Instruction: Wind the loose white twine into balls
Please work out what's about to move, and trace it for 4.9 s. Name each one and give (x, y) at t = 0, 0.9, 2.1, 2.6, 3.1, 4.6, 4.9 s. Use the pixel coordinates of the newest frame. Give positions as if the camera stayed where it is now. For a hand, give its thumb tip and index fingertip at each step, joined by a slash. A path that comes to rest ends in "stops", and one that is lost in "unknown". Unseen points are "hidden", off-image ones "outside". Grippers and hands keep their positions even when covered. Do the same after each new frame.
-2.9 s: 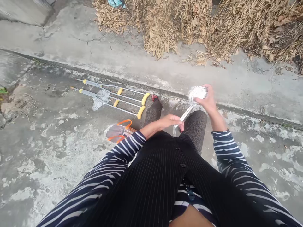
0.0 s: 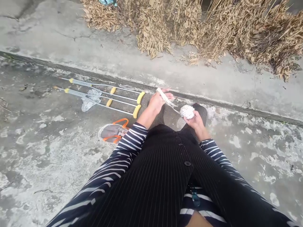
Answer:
ball of white twine: (187, 112) (180, 106) hidden hidden hidden hidden hidden
small coil of white twine: hidden hidden (181, 90) (178, 94) (186, 102) (189, 101) (192, 93)
left hand: (159, 85)/(169, 90) (165, 112)/(169, 113) (182, 92)/(185, 85) (174, 81)/(179, 78) (172, 96)/(175, 94) (181, 100)/(181, 105) (181, 106)/(180, 111)
right hand: (191, 111)/(190, 109) (183, 106)/(181, 108) (174, 104)/(177, 98) (178, 102)/(175, 103) (182, 95)/(179, 96) (187, 99)/(183, 93) (188, 94)/(187, 86)

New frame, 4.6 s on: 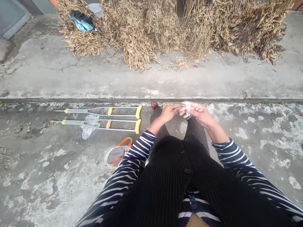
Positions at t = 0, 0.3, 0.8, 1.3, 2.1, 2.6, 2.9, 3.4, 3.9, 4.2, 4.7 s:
small coil of white twine: (188, 108) (189, 100) (189, 98) (177, 105) (187, 103) (187, 99) (185, 99) (186, 90) (183, 94) (177, 103) (184, 103)
left hand: (179, 108)/(180, 112) (181, 114)/(181, 119) (182, 115)/(182, 121) (179, 102)/(178, 108) (179, 104)/(181, 97) (184, 97)/(183, 103) (180, 91)/(183, 96) (181, 101)/(181, 107) (181, 110)/(182, 113) (173, 86)/(176, 89) (171, 95)/(171, 101)
right hand: (186, 111)/(180, 104) (186, 104)/(182, 95) (186, 101)/(183, 92) (183, 110)/(178, 107) (184, 106)/(179, 100) (185, 105)/(179, 97) (183, 106)/(177, 98) (183, 97)/(177, 86) (182, 97)/(180, 90) (178, 113)/(175, 106) (182, 108)/(176, 102)

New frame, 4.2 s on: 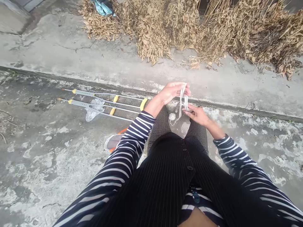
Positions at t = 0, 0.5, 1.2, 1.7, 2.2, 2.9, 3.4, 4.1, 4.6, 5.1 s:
small coil of white twine: (186, 102) (192, 103) (196, 93) (187, 107) (190, 111) (196, 105) (194, 100) (190, 84) (190, 71) (197, 71)
left hand: (186, 84)/(188, 88) (180, 93)/(178, 99) (190, 116)/(189, 119) (183, 101)/(184, 107) (182, 106)/(182, 104) (183, 109)/(183, 110) (189, 105)/(188, 109) (184, 103)/(186, 109) (191, 91)/(190, 86) (183, 100)/(184, 106)
right hand: (184, 112)/(182, 105) (191, 107)/(185, 101) (194, 97)/(191, 88) (186, 114)/(186, 107) (189, 114)/(186, 115) (196, 106)/(191, 105) (193, 102)/(188, 100) (189, 90)/(183, 83) (188, 80)/(179, 67) (196, 78)/(189, 69)

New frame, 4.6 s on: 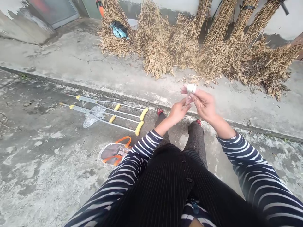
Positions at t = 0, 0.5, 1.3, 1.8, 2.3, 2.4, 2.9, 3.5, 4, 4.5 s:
small coil of white twine: (192, 88) (197, 89) (189, 114) (192, 106) (202, 93) (199, 94) (201, 92) (193, 91) (195, 91) (193, 105)
left hand: (192, 105)/(191, 100) (184, 112)/(185, 118) (184, 104)/(181, 108) (187, 113)/(191, 107) (183, 120)/(189, 120) (185, 123)/(189, 123) (183, 118)/(183, 123) (192, 102)/(191, 107) (182, 113)/(184, 115) (182, 108)/(183, 111)
right hand: (190, 96)/(183, 85) (196, 94)/(190, 86) (189, 120)/(182, 112) (191, 115)/(183, 103) (195, 111)/(196, 87) (193, 113)/(193, 90) (195, 109)/(193, 89) (192, 108)/(184, 90) (196, 108)/(185, 92) (196, 117)/(185, 106)

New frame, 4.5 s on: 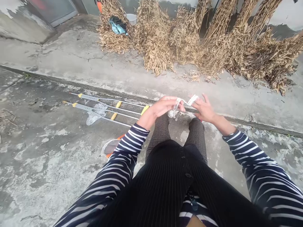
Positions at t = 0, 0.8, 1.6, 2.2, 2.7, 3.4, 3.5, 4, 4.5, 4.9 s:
small coil of white twine: (193, 100) (190, 105) (195, 95) (187, 109) (196, 99) (213, 70) (220, 65) (208, 81) (219, 70) (239, 56)
left hand: (181, 103)/(182, 106) (185, 108)/(187, 106) (187, 119)/(187, 122) (190, 97)/(184, 102) (192, 112)/(194, 108) (196, 100)/(195, 104) (197, 102)/(197, 107) (208, 89)/(206, 89) (190, 114)/(189, 117) (193, 111)/(194, 118)
right hand: (196, 113)/(185, 102) (187, 124)/(179, 105) (199, 109)/(187, 95) (189, 128)/(179, 116) (192, 121)/(186, 100) (200, 98)/(197, 70) (203, 96)/(203, 65) (205, 105)/(192, 85) (204, 97)/(204, 71) (213, 88)/(219, 56)

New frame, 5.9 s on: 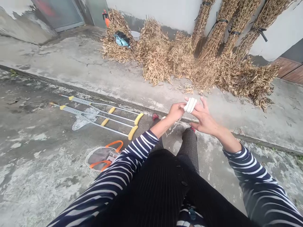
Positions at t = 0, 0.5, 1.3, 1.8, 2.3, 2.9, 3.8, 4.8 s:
small coil of white twine: (190, 105) (194, 101) (178, 130) (183, 124) (181, 126) (187, 118) (197, 104) (196, 104)
left hand: (191, 107)/(191, 109) (181, 118)/(183, 121) (178, 110)/(175, 114) (178, 127)/(182, 118) (184, 127)/(184, 125) (181, 125)/(181, 125) (188, 121)/(188, 121) (175, 116)/(175, 119)
right hand: (191, 121)/(179, 106) (191, 118)/(182, 101) (183, 145)/(170, 136) (181, 143)/(175, 126) (177, 146)/(172, 127) (185, 133)/(179, 114) (196, 119)/(188, 100) (197, 117)/(188, 102)

